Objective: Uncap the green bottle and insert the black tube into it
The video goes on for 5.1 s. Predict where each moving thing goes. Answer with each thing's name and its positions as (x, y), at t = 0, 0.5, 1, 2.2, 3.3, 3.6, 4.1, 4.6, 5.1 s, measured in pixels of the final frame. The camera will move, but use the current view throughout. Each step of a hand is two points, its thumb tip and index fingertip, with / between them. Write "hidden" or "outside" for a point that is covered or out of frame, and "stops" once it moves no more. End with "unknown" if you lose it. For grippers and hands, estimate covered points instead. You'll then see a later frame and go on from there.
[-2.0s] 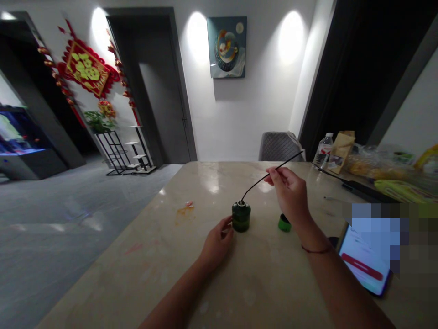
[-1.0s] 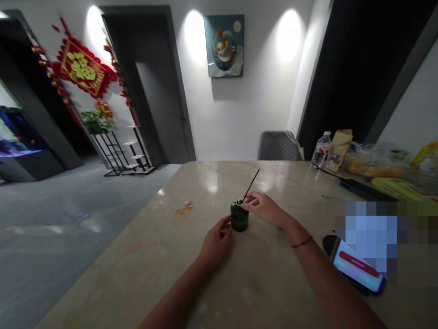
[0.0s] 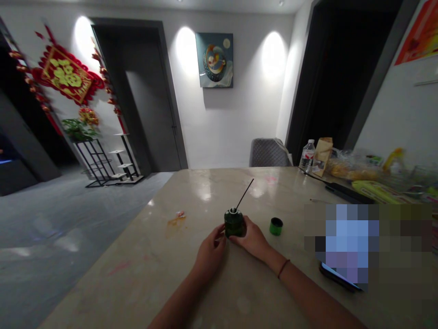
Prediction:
dark green bottle: (234, 224) (233, 215) (232, 206) (233, 203) (232, 200) stops
long thin black tube: (244, 195) (242, 188) (240, 181) (241, 184) (236, 183) stops
left hand: (225, 237)/(227, 224) (224, 238)/(226, 227) (224, 238)/(228, 232) (222, 242)/(226, 244) (223, 242)/(227, 243) (222, 242)/(227, 243) (223, 240)/(228, 241) (209, 235)/(215, 211) (219, 237)/(216, 245)
right hand: (232, 238)/(236, 220) (232, 227)/(235, 213) (229, 218)/(234, 205) (228, 213)/(237, 205) (230, 211)/(236, 200) (230, 210)/(235, 198) (238, 221)/(242, 200) (255, 224)/(237, 207) (229, 188)/(231, 184)

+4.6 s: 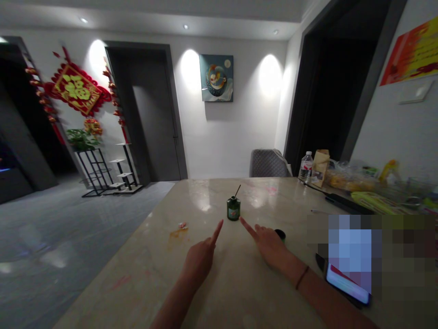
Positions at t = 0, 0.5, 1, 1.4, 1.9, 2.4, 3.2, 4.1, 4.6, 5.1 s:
shiny green cap: (280, 236) (280, 236) (280, 236) (280, 236) (280, 236) (280, 236) (280, 236) (280, 236) (275, 237) (248, 207)
long thin black tube: (237, 191) (237, 191) (233, 186) (234, 179) (248, 223) (251, 252) stops
left hand: (213, 247)/(219, 222) (224, 250)/(221, 258) (222, 250)/(220, 260) stops
right hand: (259, 236)/(241, 218) (233, 199)/(234, 195) (233, 196)/(233, 197) (235, 183)/(235, 187) (249, 214)/(252, 214) (234, 198)/(235, 202) (233, 199)/(231, 198) (256, 190)/(254, 185) (270, 237)/(271, 232) unknown

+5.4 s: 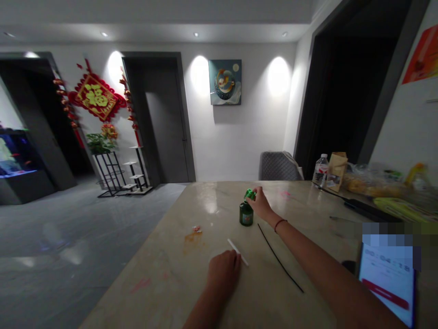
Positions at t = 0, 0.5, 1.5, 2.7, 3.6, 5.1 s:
dark green bottle: (246, 214) (246, 214) (233, 238) (228, 238) (231, 240) (247, 231)
shiny green cap: (250, 196) (246, 200) (235, 217) (230, 218) (236, 221) (246, 215)
short white stick: (238, 252) (238, 252) (238, 252) hidden (270, 238) (281, 233)
left hand: (238, 255)/(237, 264) (238, 255)/(238, 263) (240, 247)/(229, 233) (235, 244)/(224, 232) (236, 248)/(226, 233) (231, 240)/(226, 232)
right hand: (247, 198)/(253, 193) (243, 215)/(251, 194) (250, 214)/(243, 206) (239, 253)/(241, 248) (272, 249)/(271, 245) (246, 225)/(246, 219)

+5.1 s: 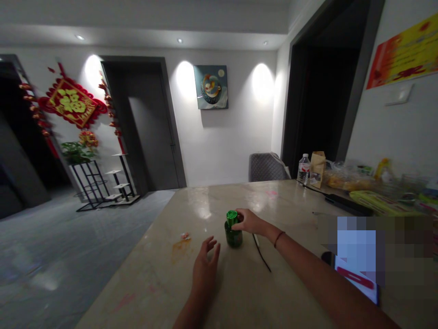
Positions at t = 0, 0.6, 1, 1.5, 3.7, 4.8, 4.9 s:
dark green bottle: (234, 235) (235, 235) (235, 235) (235, 235) (237, 236) (236, 254) (236, 255)
shiny green cap: (232, 218) (234, 219) (234, 219) (234, 219) (235, 219) (239, 231) (239, 232)
left hand: (218, 245)/(214, 238) (219, 249)/(214, 263) (220, 249)/(211, 267) (216, 243)/(205, 265) unknown
right hand: (233, 229)/(233, 223) (256, 224)/(260, 229) (258, 233)/(260, 242) (247, 242)/(260, 255) (230, 227)/(232, 222) (231, 249)/(236, 235) (232, 248)/(238, 236)

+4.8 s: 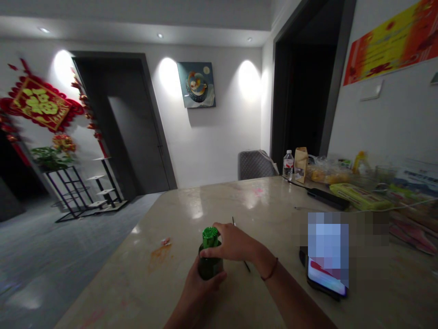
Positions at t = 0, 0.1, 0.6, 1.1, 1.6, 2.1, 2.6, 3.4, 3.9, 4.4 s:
shiny green cap: (211, 238) (211, 239) (218, 244) (217, 245) (219, 242) stops
right hand: (201, 258)/(210, 241) (202, 256)/(212, 242) (210, 247)/(219, 246) (219, 250)/(209, 245) (213, 245)/(215, 238) (211, 239)/(219, 236) (215, 239)/(215, 217) (211, 237)/(215, 223) (213, 240)/(215, 228) (213, 240)/(216, 227)

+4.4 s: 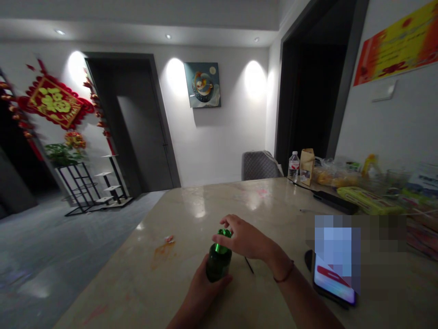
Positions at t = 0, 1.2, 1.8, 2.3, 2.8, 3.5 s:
right hand: (217, 239)/(219, 226) (216, 241)/(221, 222) (221, 244)/(215, 231) (226, 250)/(211, 232) (220, 248)/(212, 227) (219, 245)/(216, 231)

